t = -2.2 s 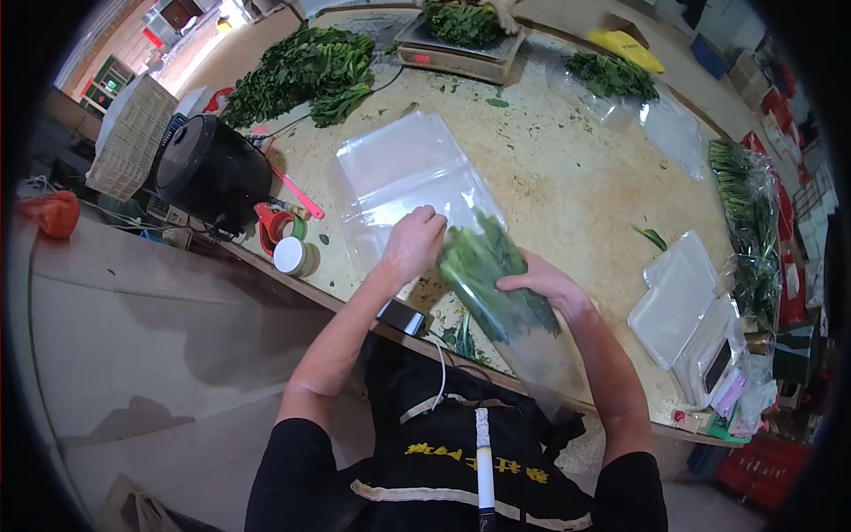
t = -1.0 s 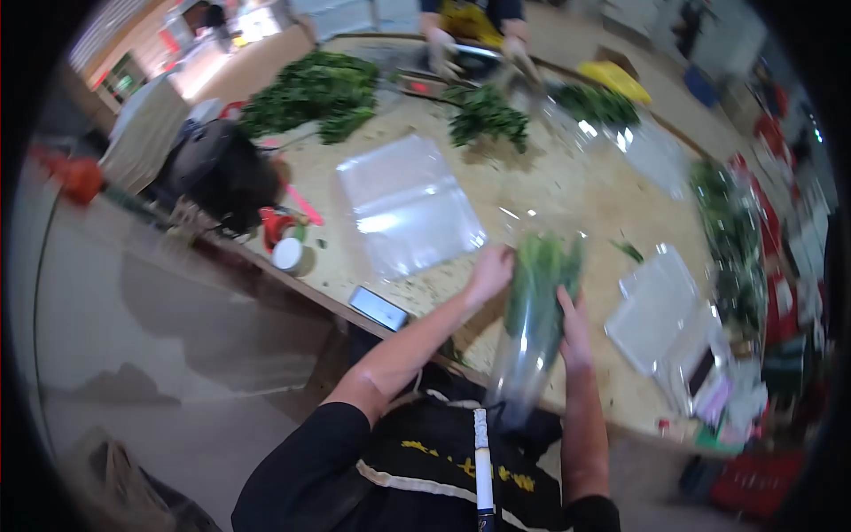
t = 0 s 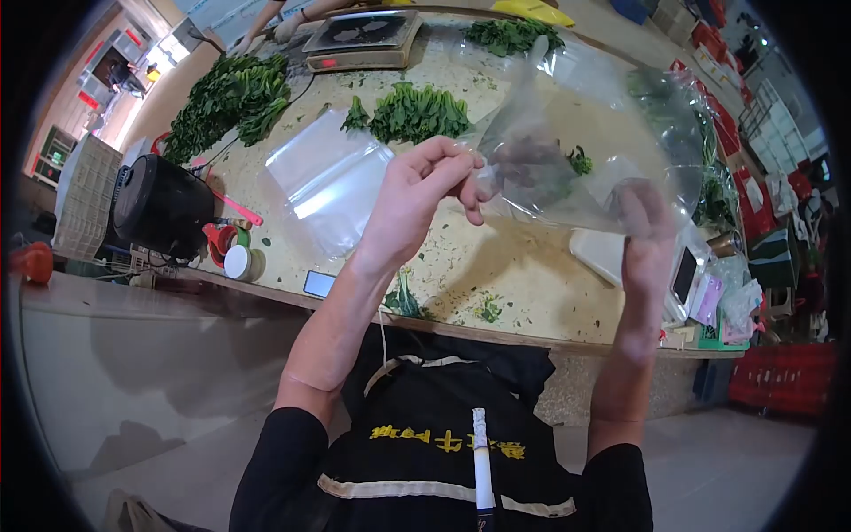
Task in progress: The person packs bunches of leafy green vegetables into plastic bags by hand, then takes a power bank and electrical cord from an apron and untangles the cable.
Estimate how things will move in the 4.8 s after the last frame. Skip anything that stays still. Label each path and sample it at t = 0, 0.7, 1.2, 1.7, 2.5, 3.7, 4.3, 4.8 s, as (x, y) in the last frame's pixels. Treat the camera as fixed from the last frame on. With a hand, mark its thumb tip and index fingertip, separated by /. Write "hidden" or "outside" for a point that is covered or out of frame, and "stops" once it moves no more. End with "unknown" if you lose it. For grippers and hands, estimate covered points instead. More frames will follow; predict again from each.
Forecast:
bunch of leafy greens: (539, 166) (463, 203) (381, 233) (681, 125) (679, 143) (679, 143) hidden hidden
bunch of leafy greens: (416, 114) (416, 114) (416, 114) (416, 114) (412, 85) (491, 164) (475, 157) (434, 242)
clear plastic wrapping sheet: (585, 153) (664, 70) (493, 237) (493, 237) (493, 237) (481, 215) (492, 223) (481, 284)
clear plastic bag: (519, 173) (462, 212) (391, 214) (681, 130) (679, 143) (679, 143) hidden hidden
left hand: (465, 162)/(474, 175) (434, 167)/(442, 182) (468, 77)/(473, 100) (404, 120)/(387, 113) (400, 76)/(391, 78) (439, 137)/(441, 153) (475, 169)/(431, 145) (354, 228)/(353, 212)
right hand: (623, 195)/(614, 185) (733, 172)/(733, 147) (494, 191)/(497, 172) (667, 138)/(668, 139) (409, 77)/(422, 68) (542, 151)/(528, 165) (481, 148)/(484, 137) (441, 229)/(434, 212)

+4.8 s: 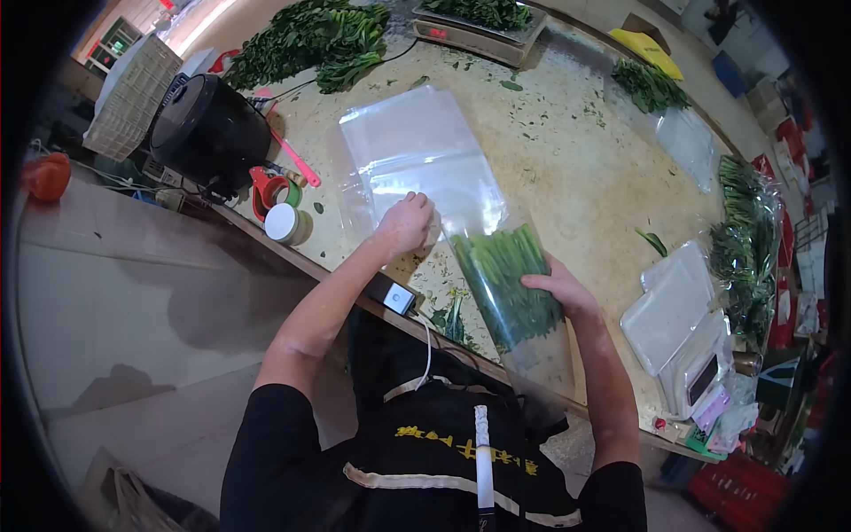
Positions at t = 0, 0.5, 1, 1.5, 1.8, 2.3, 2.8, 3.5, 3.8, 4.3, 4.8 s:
bunch of leafy greens: (508, 283) (498, 295) (496, 294) (490, 302) (509, 296) (561, 320) (558, 329) (639, 333) (604, 305) (563, 358) (757, 236)
clear plastic wrapping sheet: (519, 313) (519, 329) (517, 324) (498, 322) (504, 313) (531, 322) (524, 334) (618, 233) (778, 257) (554, 272) (554, 272)
clear plastic bag: (420, 170) (420, 169) (419, 172) (464, 233) (503, 255) (566, 298) (563, 313) (608, 305) (596, 296) (554, 333) (757, 241)
left hand: (424, 230)/(427, 213) (417, 231)/(420, 215) (417, 217)/(413, 213) (451, 234)/(450, 231) (478, 263)/(481, 257) (547, 278)/(541, 284) (509, 346)/(501, 355) (613, 299)/(609, 312) (598, 253)/(596, 272) (621, 262)/(606, 295) (561, 186)/(547, 170)
right hand: (525, 278)/(517, 250) (510, 292)/(504, 261) (508, 293)/(506, 260) (500, 300)/(498, 262) (521, 301)/(527, 258) (613, 328)/(598, 314) (571, 373)/(565, 373) (688, 383)/(725, 360) unknown

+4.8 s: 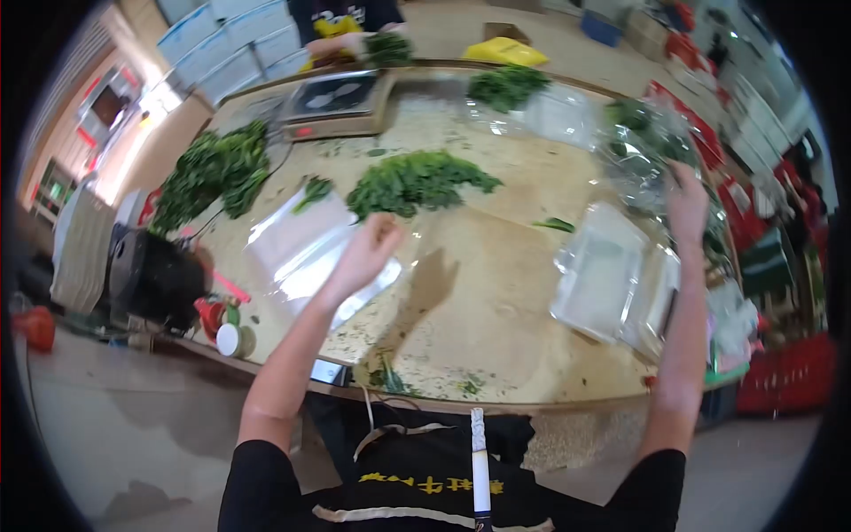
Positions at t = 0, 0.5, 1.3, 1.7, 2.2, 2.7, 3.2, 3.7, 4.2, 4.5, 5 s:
bunch of leafy greens: (419, 184) (410, 179) (408, 175) (386, 150) (486, 264) (489, 269) (486, 276) (453, 274) (427, 262) (400, 278) (395, 328)
clear plastic wrapping sheet: (485, 299) (485, 299) (485, 299) (485, 299) (485, 299) (473, 306) (469, 312) (451, 306) (444, 293) (440, 306) (446, 345)
left hand: (398, 231)/(390, 221) (311, 214)/(301, 206) (385, 173)/(382, 176) (373, 155)/(374, 158) (462, 264)/(444, 245) (428, 247)/(436, 252) (414, 258)/(421, 263) (411, 256)/(423, 270) (416, 260)/(404, 249) (381, 274)/(371, 258) (330, 308)/(328, 294)
right hand: (667, 173)/(668, 160) (456, 172)/(476, 177) (408, 173)/(444, 166) (392, 148)/(409, 137) (497, 286)/(529, 270) (516, 291)/(521, 282) (542, 293)/(548, 297) (517, 256)/(499, 265) (442, 246)/(453, 236) (408, 268)/(414, 246) (403, 323)/(400, 302)

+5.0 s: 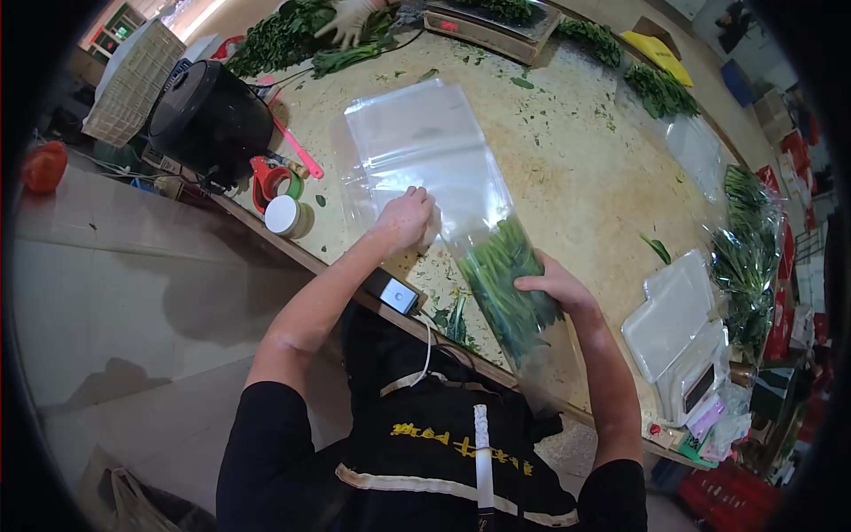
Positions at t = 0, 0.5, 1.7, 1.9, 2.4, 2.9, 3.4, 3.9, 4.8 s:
bunch of leafy greens: (508, 286) (511, 283) (566, 296) (571, 318) (586, 324) (591, 325) (569, 315) (570, 314) (718, 365)
clear plastic wrapping sheet: (517, 310) (518, 306) (518, 307) (532, 330) (538, 326) (539, 326) (530, 317) (527, 322) (679, 246)
clear plastic bag: (423, 166) (426, 167) (556, 248) (564, 280) (582, 287) (588, 293) (575, 285) (574, 289) (681, 324)
left hand: (423, 223)/(426, 207) (426, 220)/(428, 210) (545, 223)/(554, 214) (578, 251)/(584, 244) (595, 280)/(599, 276) (586, 254)/(589, 268) (542, 281)/(544, 281) (545, 282)/(548, 284) (665, 296)/(660, 311)
right hand: (517, 284)/(510, 254) (517, 284)/(517, 253) (577, 297)/(584, 262) (576, 309)/(586, 273) (590, 314)/(604, 285) (603, 322)/(618, 298) (619, 294)/(621, 288) (607, 296)/(608, 289) (733, 369)/(741, 350)

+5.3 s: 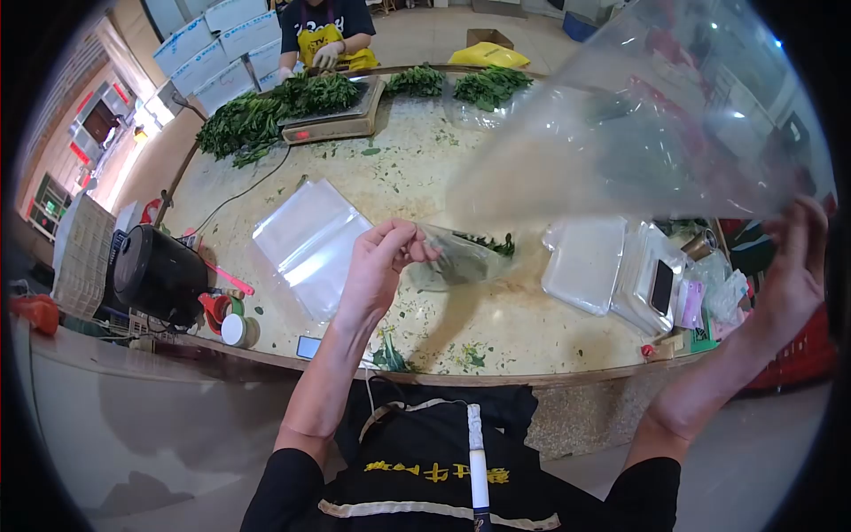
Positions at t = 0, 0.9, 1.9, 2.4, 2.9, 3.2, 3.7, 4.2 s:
bunch of leafy greens: (468, 257) (569, 201) (554, 216) (554, 216) hidden hidden hidden hidden
clear plastic wrapping sheet: (638, 140) (467, 267) stops
clear plastic bag: (459, 259) (577, 198) (554, 216) (554, 216) hidden hidden hidden hidden
gray power bank: (320, 350) (320, 350) (303, 342) (283, 341) stops
black electrical cord: hidden hidden (466, 398) (448, 400) (425, 410) (376, 439) (356, 468) (363, 396)
left hand: (410, 227)/(420, 237) (384, 216)/(383, 204) (302, 357)/(310, 331) (304, 361)/(311, 334) (358, 388)/(369, 382) (342, 377)/(346, 383) (330, 427)/(327, 430) (313, 386)/(320, 377)
right hand: (793, 213)/(791, 198) (607, 166)/(603, 161) (425, 380)/(422, 369) (446, 404)/(433, 397) (426, 414)/(418, 409) (406, 432)/(394, 420) (386, 419)/(377, 410) (384, 390)/(381, 382)

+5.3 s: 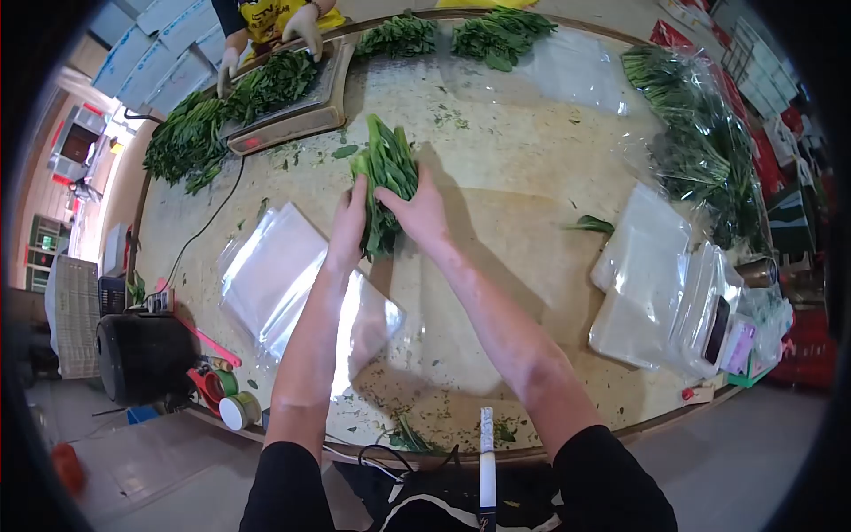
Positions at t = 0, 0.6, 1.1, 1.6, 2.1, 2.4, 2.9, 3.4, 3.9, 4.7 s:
bunch of leafy greens: (384, 184) (414, 229) (402, 270) (474, 269) (475, 267) (442, 289) (424, 385) (420, 407) (404, 413) (464, 388)
clear plastic wrapping sheet: (492, 313) (492, 313) (492, 313) (492, 313) (479, 290) (459, 308) (470, 377) (469, 395) (452, 408) (479, 394)
clear plastic bag: (303, 295) (303, 295) (303, 295) (303, 295) (303, 295) (303, 295) (298, 303) (310, 300) (355, 339) (460, 322)
left hand: (364, 177)/(372, 188) (382, 234)/(334, 199) (380, 278)/(344, 248) (358, 306)/(340, 301) (427, 267)/(437, 258) (434, 309)/(386, 280) (335, 377)/(322, 362) (320, 367)/(319, 361) (322, 383)/(317, 380) (400, 362)/(405, 345)
right hand: (380, 191)/(413, 164) (420, 252)/(427, 198) (419, 294)/(429, 243) (539, 238)/(553, 222) (505, 241)/(503, 250) (464, 278)/(462, 259) (438, 387)/(425, 351) (428, 414)/(415, 377) (412, 416)/(402, 377) (489, 391)/(485, 344)

